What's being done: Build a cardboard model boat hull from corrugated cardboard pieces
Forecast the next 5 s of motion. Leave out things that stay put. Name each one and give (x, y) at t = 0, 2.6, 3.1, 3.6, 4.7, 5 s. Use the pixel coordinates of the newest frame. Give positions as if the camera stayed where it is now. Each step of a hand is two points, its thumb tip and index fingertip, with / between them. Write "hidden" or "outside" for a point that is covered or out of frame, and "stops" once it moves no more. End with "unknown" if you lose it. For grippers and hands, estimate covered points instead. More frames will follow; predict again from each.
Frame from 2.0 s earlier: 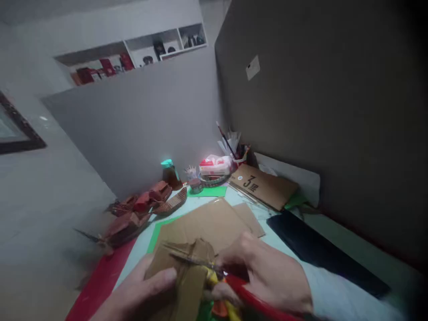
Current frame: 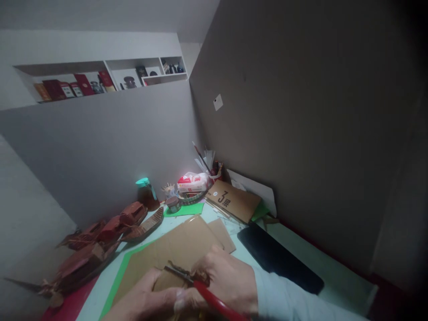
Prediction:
small corrugated cardboard piece: hidden outside outside (110, 296) (129, 277) (145, 279)
red-handled scissors: (204, 291) (174, 254) stops

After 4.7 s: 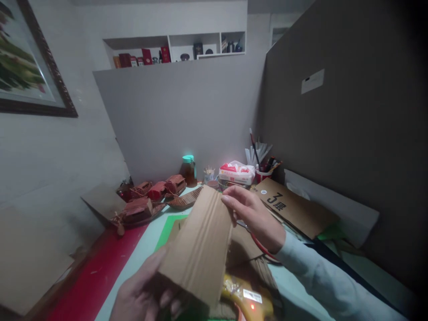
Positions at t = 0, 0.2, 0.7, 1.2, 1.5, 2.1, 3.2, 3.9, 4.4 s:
small corrugated cardboard piece: (201, 243) (214, 251) (211, 252) (200, 264) (171, 233) (169, 235) (182, 225) (193, 267) (183, 263)
left hand: (178, 254)/(178, 273) (188, 268)/(188, 281) (183, 265)/(193, 242) (183, 281)/(208, 245) (168, 243)/(167, 211) (171, 239)/(164, 214) (191, 260)/(198, 249) (197, 275)/(208, 290) (182, 274)/(181, 270)
right hand: (219, 195)/(223, 202) (221, 194)/(222, 199) (219, 195)/(218, 199) (207, 212)/(204, 203) (181, 267)/(183, 235) (187, 269)/(175, 242) (194, 251)/(204, 267) (195, 262)/(200, 274) (173, 291)/(197, 270)

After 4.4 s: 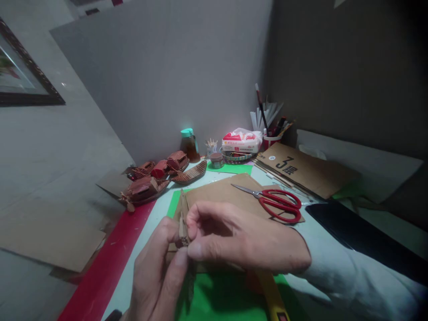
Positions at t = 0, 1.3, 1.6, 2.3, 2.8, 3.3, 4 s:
small corrugated cardboard piece: (184, 234) (154, 222) (158, 218) (158, 219) (159, 221) (157, 222) (160, 218)
left hand: (185, 243)/(185, 240) (162, 225)/(137, 193) (170, 221)/(142, 194) (171, 222)/(144, 198) (175, 224)/(147, 204) (172, 226)/(144, 206) (159, 225)/(140, 214)
right hand: (170, 264)/(199, 239) (177, 252)/(171, 255) (177, 243)/(173, 246) (187, 240)/(178, 252) (190, 238)/(184, 256) (188, 241)/(173, 246) (194, 230)/(183, 240)

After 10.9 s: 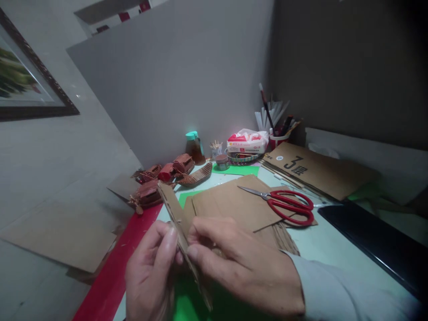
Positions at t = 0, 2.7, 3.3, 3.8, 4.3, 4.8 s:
small corrugated cardboard piece: (183, 237) (202, 223) (201, 221) (200, 204) (201, 189) (178, 243)
left hand: (179, 227)/(177, 254) (222, 280)/(233, 253) (216, 280)/(228, 261) unknown
right hand: (191, 246)/(203, 263) (200, 214)/(210, 229) (201, 213)/(211, 228) (214, 188)/(222, 202) (226, 177)/(232, 183) (201, 200)/(211, 215)

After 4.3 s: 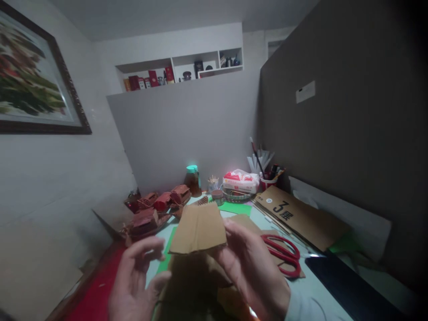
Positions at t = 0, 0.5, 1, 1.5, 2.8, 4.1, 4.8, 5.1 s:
small corrugated cardboard piece: (199, 229) (175, 281) (167, 298) (169, 298) (176, 300) (179, 271) (183, 255) (183, 249)
left hand: (166, 268)/(151, 236) (166, 296)/(170, 292) (180, 300)/outside (187, 320)/(173, 295) outside/(178, 291) (179, 291)/(180, 269) (184, 299)/(187, 273) (186, 296)/(186, 272)
right hand: (220, 220)/(224, 226) (198, 240)/(205, 255) (177, 293)/(184, 307) (179, 291)/outside (188, 294)/(197, 318) (185, 297)/(191, 317) (184, 293)/(196, 311) (192, 293)/(199, 304)

